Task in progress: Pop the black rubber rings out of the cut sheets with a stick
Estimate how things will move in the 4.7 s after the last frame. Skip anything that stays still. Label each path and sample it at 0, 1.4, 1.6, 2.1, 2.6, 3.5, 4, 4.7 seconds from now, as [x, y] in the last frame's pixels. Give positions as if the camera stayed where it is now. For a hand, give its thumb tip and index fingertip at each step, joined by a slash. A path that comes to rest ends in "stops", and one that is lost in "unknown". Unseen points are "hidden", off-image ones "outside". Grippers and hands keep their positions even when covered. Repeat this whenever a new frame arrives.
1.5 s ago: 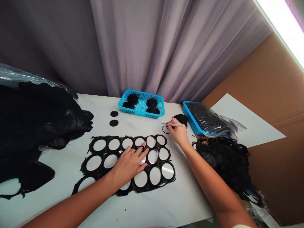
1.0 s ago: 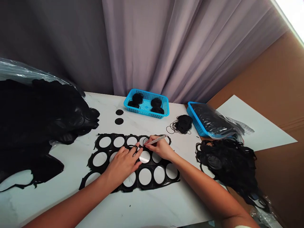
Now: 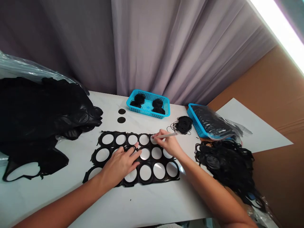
flat silver stick: [166, 136] [167, 160] [162, 174] [160, 179] [181, 148] [149, 169] [145, 180] [158, 145]
small bunch of black rubber rings: [133, 149] [131, 179] [131, 182] [130, 182] [131, 182] [102, 173] [113, 186] [112, 186]
left hand: [138, 160]/[142, 152] [136, 193]/[144, 182] [136, 198]/[143, 184] [135, 198]/[144, 184] [134, 198]/[143, 186] [111, 172]/[118, 166] [117, 200]/[130, 189] [117, 200]/[129, 189]
right hand: [156, 138]/[160, 141] [152, 165]/[160, 168] [149, 181]/[156, 182] [148, 184]/[154, 188] [170, 144]/[171, 146] [135, 178]/[142, 179] [132, 186]/[139, 189] [149, 143]/[151, 146]

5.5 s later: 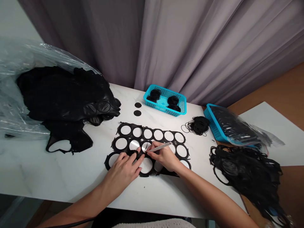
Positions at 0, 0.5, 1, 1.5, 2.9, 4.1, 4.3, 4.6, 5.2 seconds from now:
flat silver stick: [160, 147] [161, 147] [159, 130] [158, 133] [146, 129] [148, 130] [147, 130] [147, 130] [142, 145]
small bunch of black rubber rings: [133, 155] [133, 154] [137, 139] [135, 139] [123, 140] [108, 131] [115, 136] [120, 138] [121, 140]
left hand: [139, 164]/[146, 156] [137, 164]/[145, 156] [142, 149]/[146, 140] [140, 149]/[145, 140] [130, 150]/[133, 140] [114, 129]/[115, 126] [120, 139]/[128, 135] [116, 146]/[131, 140] [117, 146]/[131, 140]
right hand: [148, 151]/[152, 154] [157, 141]/[154, 142] [149, 134]/[154, 136] [148, 137]/[152, 139] [136, 136]/[141, 136] [137, 134]/[139, 135] [136, 136]/[140, 137] [135, 135]/[140, 137] [139, 137]/[137, 139]

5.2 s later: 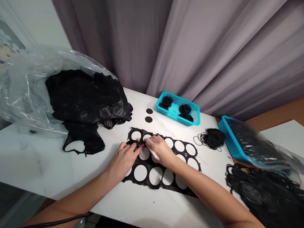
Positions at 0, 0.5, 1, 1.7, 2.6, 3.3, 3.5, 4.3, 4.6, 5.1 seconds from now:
flat silver stick: [153, 153] [169, 129] [168, 136] [156, 154] [162, 157] [156, 178] [153, 204] [141, 156] [138, 172] [136, 199]
small bunch of black rubber rings: [133, 144] [128, 147] [125, 150] [128, 159] [124, 179] [123, 180] [123, 181] [105, 186] [105, 188] [108, 186]
left hand: [129, 151]/[143, 146] [119, 155]/[139, 146] [119, 161]/[136, 151] [120, 171]/[141, 160] [116, 191]/[139, 180] [115, 199]/[139, 182] [115, 199]/[138, 184] [98, 205]/[121, 186] [97, 208]/[123, 185] [102, 202]/[123, 186]
right hand: [150, 144]/[149, 145] [161, 129]/[165, 133] [155, 140]/[160, 142] [145, 158]/[148, 161] [149, 162]/[152, 164] [144, 183]/[148, 186] [146, 181]/[142, 186] [130, 163]/[136, 162] [126, 181]/[133, 182] [127, 186]/[126, 194]

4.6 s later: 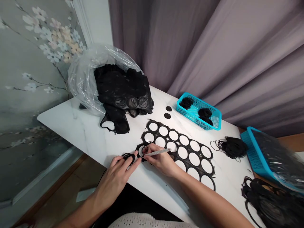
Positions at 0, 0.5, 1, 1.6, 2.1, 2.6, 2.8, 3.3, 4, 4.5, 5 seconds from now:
flat silver stick: [156, 153] [152, 173] [170, 124] [160, 136] [159, 138] [166, 119] [163, 123] [157, 130] [229, 140] [239, 156] [221, 146]
small bunch of black rubber rings: [129, 158] [130, 158] [131, 149] [137, 143] [137, 142] [142, 128] [142, 129] [142, 130] [170, 133] [209, 147] [217, 151]
left hand: [122, 170]/[142, 160] [125, 168]/[141, 162] [125, 158]/[142, 152] [132, 151]/[147, 143] [133, 150]/[146, 144] [140, 134]/[149, 130] [140, 135]/[150, 130] [140, 134]/[150, 131] [171, 138]/[179, 131] [215, 150]/[210, 141] [180, 137]/[181, 135]
right hand: [145, 157]/[151, 159] [145, 161]/[144, 167] [158, 126]/[163, 128] [150, 140]/[156, 141] [156, 133]/[156, 135] [154, 123]/[158, 124] [153, 127]/[158, 128] [154, 129]/[155, 130] [211, 135]/[213, 138] [232, 158]/[225, 159] [219, 156]/[225, 155]

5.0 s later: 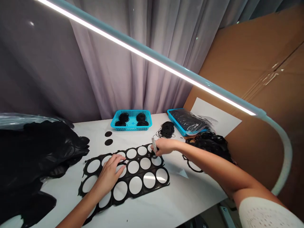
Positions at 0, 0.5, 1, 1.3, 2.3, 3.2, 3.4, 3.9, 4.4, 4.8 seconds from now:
flat silver stick: [154, 146] [170, 125] [176, 172] [176, 176] [168, 157] [176, 140] [170, 140] [162, 147] [162, 148] [167, 140]
small bunch of black rubber rings: [155, 153] [165, 130] hidden hidden hidden hidden hidden hidden hidden hidden
left hand: [124, 165]/[126, 161] [124, 171]/[123, 156] [157, 199]/[162, 181] [156, 198]/[162, 182] [157, 181]/[158, 166] [157, 184]/[158, 168] [156, 176]/[156, 162] [155, 171]/[154, 157] stops
right hand: [159, 154]/[158, 152] [163, 131]/[168, 131] [165, 176]/[168, 181] [164, 178]/[167, 183] [159, 161]/[160, 164] [174, 138]/[172, 140] [163, 142]/[166, 145] [154, 151]/[156, 152] [154, 151]/[157, 153] [165, 137]/[163, 138]

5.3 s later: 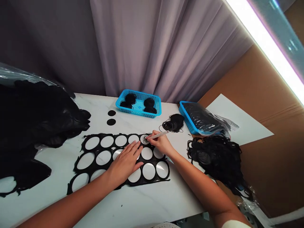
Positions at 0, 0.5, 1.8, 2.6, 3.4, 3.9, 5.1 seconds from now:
flat silver stick: [158, 135] [156, 140] [166, 141] [159, 156] [180, 136] [165, 180] [165, 162]
left hand: [143, 160]/[144, 148] [142, 161]/[143, 149] [148, 149]/[150, 135] [139, 176]/[146, 164] [139, 177]/[146, 165] [138, 195]/[148, 182] [146, 176]/[149, 152]
right hand: [148, 139]/[151, 140] [146, 143]/[150, 146] [153, 151]/[159, 148] [146, 160]/[152, 162] [172, 133]/[172, 136] [152, 181]/[156, 185] [152, 176]/[158, 172]

